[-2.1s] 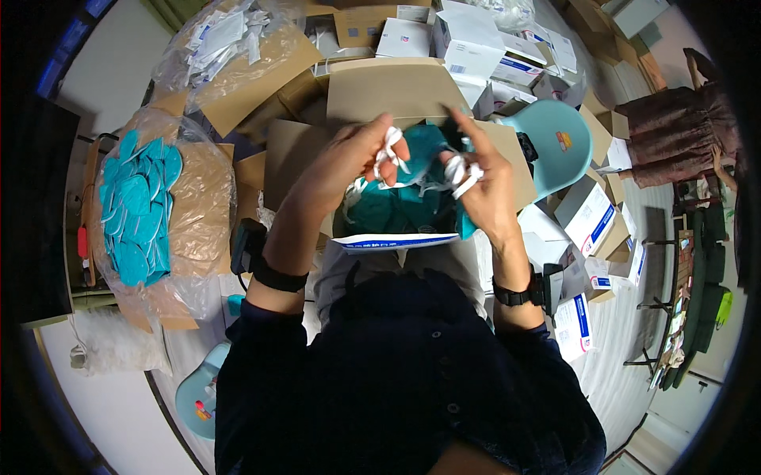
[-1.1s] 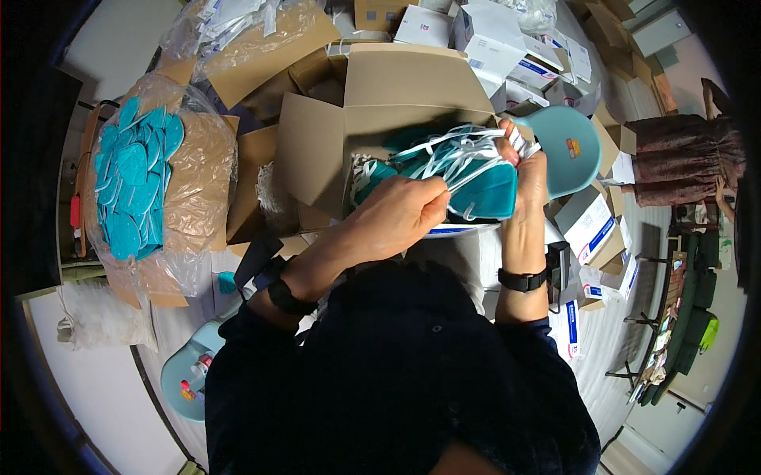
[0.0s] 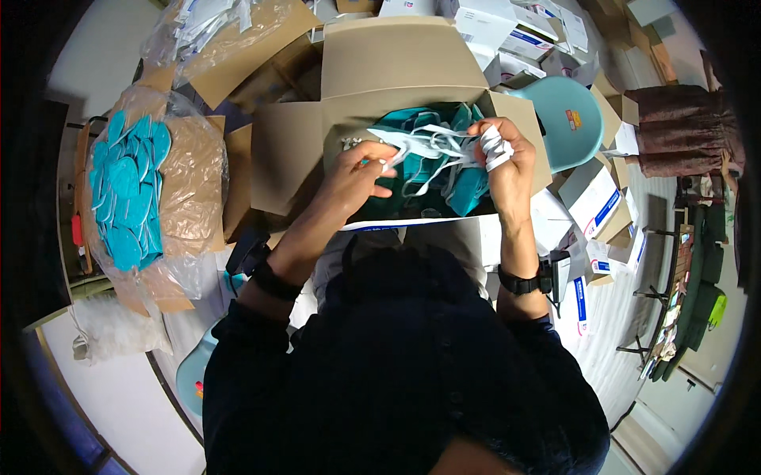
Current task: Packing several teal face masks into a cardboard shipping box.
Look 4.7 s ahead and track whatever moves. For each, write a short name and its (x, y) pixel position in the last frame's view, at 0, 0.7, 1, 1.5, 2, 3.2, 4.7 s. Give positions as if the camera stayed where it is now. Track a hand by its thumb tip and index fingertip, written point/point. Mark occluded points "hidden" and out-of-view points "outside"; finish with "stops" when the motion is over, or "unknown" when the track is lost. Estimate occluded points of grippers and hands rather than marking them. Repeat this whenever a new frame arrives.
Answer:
bunch of teal face masks with white straps: (438, 157) (476, 199) (524, 220) (509, 152) (509, 155) (472, 116) (422, 181)
left hand: (382, 158)/(394, 151) (447, 150)/(439, 134) (449, 168)/(448, 160) (410, 220)/(412, 205) (439, 198)/(441, 166) (407, 102)/(432, 132) (412, 148)/(384, 128)
right hand: (476, 136)/(467, 137) (450, 267)/(435, 261) (560, 228)/(524, 217) (596, 132)/(581, 120) (592, 124)/(575, 112) (441, 192)/(420, 172) (488, 123)/(491, 121)

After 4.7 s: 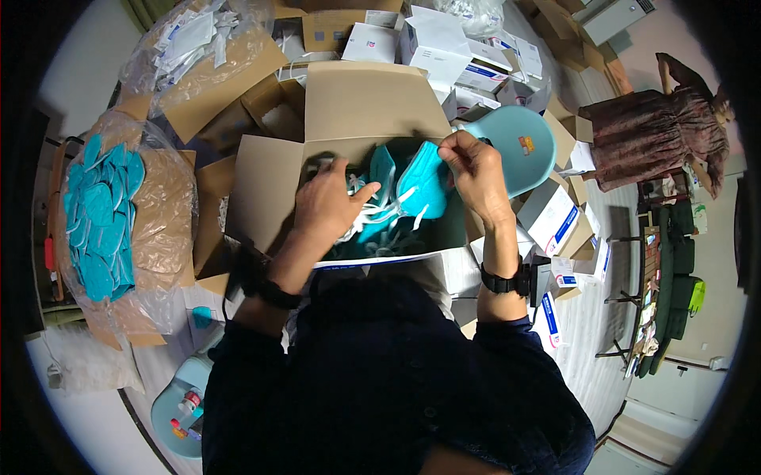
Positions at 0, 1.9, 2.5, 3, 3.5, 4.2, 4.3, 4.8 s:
bunch of teal face masks with white straps: (378, 211) (357, 232) stops
teal face mask: (424, 180) (345, 152) (374, 152) (391, 158) (364, 146) (385, 157) (393, 155) (359, 172)
bundle of white elastic straps: hidden hidden hidden hidden hidden (400, 217) (412, 221) (438, 211)
left hand: (369, 183)/(343, 165) (349, 162)/(339, 142) (354, 155)/(346, 126) (378, 173)/(368, 163) (348, 151)/(348, 170) (371, 159)/(370, 171) (378, 161)/(377, 168) (330, 163)/(337, 155)
right hand: (439, 155)/(441, 153) (486, 131)/(487, 135) (393, 166)/(382, 163) (390, 164)/(390, 171) (375, 168)/(388, 160) (405, 157)/(402, 177) (415, 160)/(413, 178) (414, 171)/(425, 166)

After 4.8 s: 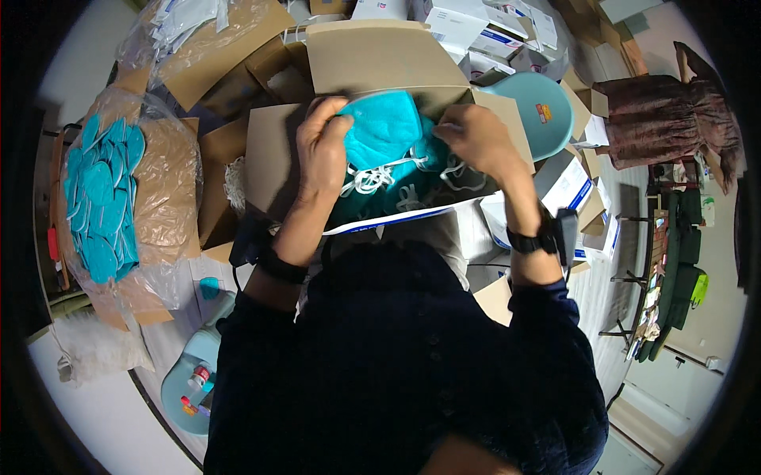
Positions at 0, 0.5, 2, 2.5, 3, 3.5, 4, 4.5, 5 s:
teal face mask: (380, 128) (378, 203) (343, 182) (365, 208) (374, 209) (360, 192) (358, 188) (335, 174) (322, 179)
teal face mask: hidden (408, 133) (344, 92) (406, 136) (402, 133) (381, 106) (372, 97) (353, 91) (319, 161)
bundle of white elastic straps: (461, 173) (433, 172) (474, 141) (439, 158) (438, 139) (476, 123) (403, 138) (470, 155) (421, 171)
left hand: (350, 118)/(356, 111) (405, 139)/(398, 138) (336, 111)/(326, 96) (383, 133)/(381, 131) (382, 135)/(379, 139) (352, 118)/(354, 123) (351, 115)/(352, 119) (315, 96)/(319, 95) (314, 110)/(329, 126)
right hand: (438, 131)/(449, 126) (414, 150)/(418, 153) (481, 109)/(481, 107) (426, 117)/(430, 115) (433, 110)/(442, 111) (480, 91)/(474, 100) (390, 131)/(398, 128) (476, 117)/(471, 128) (400, 138)/(411, 132)

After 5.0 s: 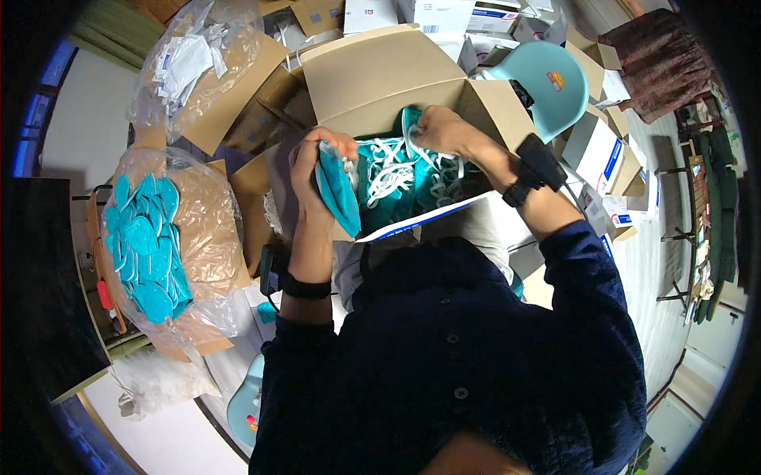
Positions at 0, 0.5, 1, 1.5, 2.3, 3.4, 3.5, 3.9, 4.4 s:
teal face mask: (341, 199) (395, 217) (394, 221) (388, 218) (356, 200) (350, 184) (345, 195) (339, 212) (366, 181)
teal face mask: (335, 184) (403, 207) (401, 211) (397, 206) (357, 190) (347, 170) (345, 179) (340, 200) (364, 171)
teal face mask: (413, 128) (413, 126) (443, 167) (429, 171) (369, 164) (321, 110) (325, 109) (327, 155) (360, 151)
bundle of white elastic straps: (442, 169) (425, 154) (464, 107) (438, 135) (497, 160) (457, 172) (457, 161) (389, 158) (442, 154)
left hand: (318, 138)/(337, 149) (410, 157)/(402, 146) (406, 164)/(407, 157) (396, 160)/(396, 150) (346, 153)/(347, 146) (319, 135)/(320, 124) (314, 137)/(319, 125) (322, 133)/(347, 136) (316, 129)/(349, 136)
right hand: (413, 141)/(424, 132) (412, 143)/(419, 149) (463, 76)/(456, 88) (420, 151)/(416, 151) (522, 134)/(513, 145) (437, 161)/(441, 169) (468, 133)/(462, 147) (379, 136)/(382, 154) (429, 171)/(432, 136)

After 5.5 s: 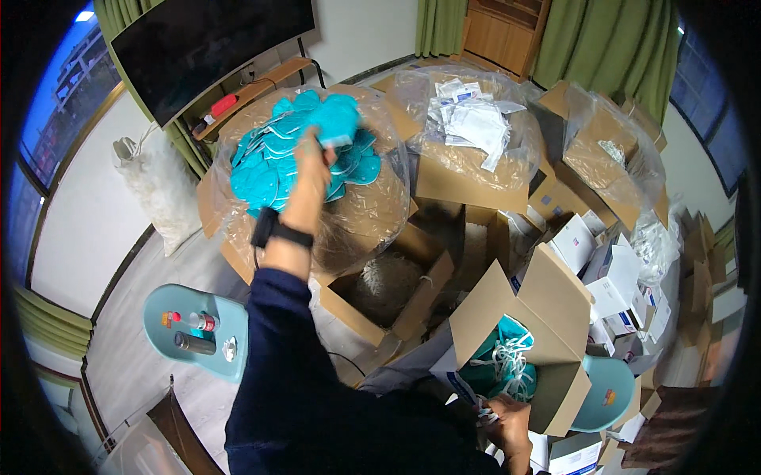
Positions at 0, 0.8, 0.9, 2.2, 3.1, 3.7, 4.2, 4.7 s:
teal face mask: hidden hidden hidden hidden (562, 368) (554, 373) (575, 361) (595, 377)
bundle of white elastic straps: (487, 416) (596, 363) (597, 362) (507, 396) hidden hidden hidden hidden
left hand: (315, 123)/(320, 131) (568, 397)/(562, 389) (569, 391)/(563, 387) (490, 386)/(495, 378) (572, 354)/(576, 339) (557, 374)/(552, 377) (560, 389)/(557, 375) (521, 391)/(521, 382)
right hand: (481, 419)/(485, 409) (624, 362)/(600, 366) (624, 362)/(601, 365) (523, 387)/(526, 385) (571, 382)/(569, 379) (579, 371)/(576, 372) (583, 368)/(578, 370) (610, 382)/(606, 382)

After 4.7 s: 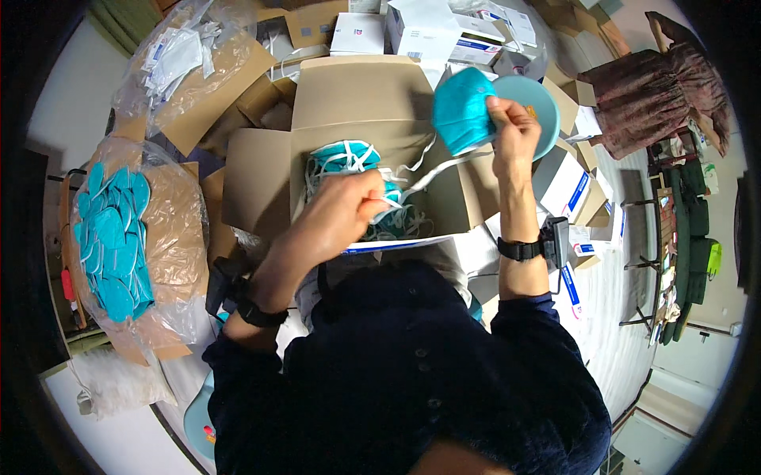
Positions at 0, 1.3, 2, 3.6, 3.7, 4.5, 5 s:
teal face mask: (464, 110) (364, 141) (313, 115) (367, 223) (367, 223) (364, 220) (368, 214)
teal face mask: hidden hidden hidden (375, 174) (375, 174) (400, 194) (420, 236)
left hand: (384, 203)/(373, 196) (358, 144)/(350, 144) (283, 105)/(283, 102) (371, 168)/(369, 156) (372, 167)/(370, 157) (366, 184)/(377, 171) (385, 235)/(398, 219)
right hand: (487, 101)/(482, 104) (404, 163)/(407, 147) (413, 174)/(408, 165) (382, 152)/(383, 144) (381, 153)/(383, 146) (404, 166)/(395, 155) (424, 134)/(423, 137)

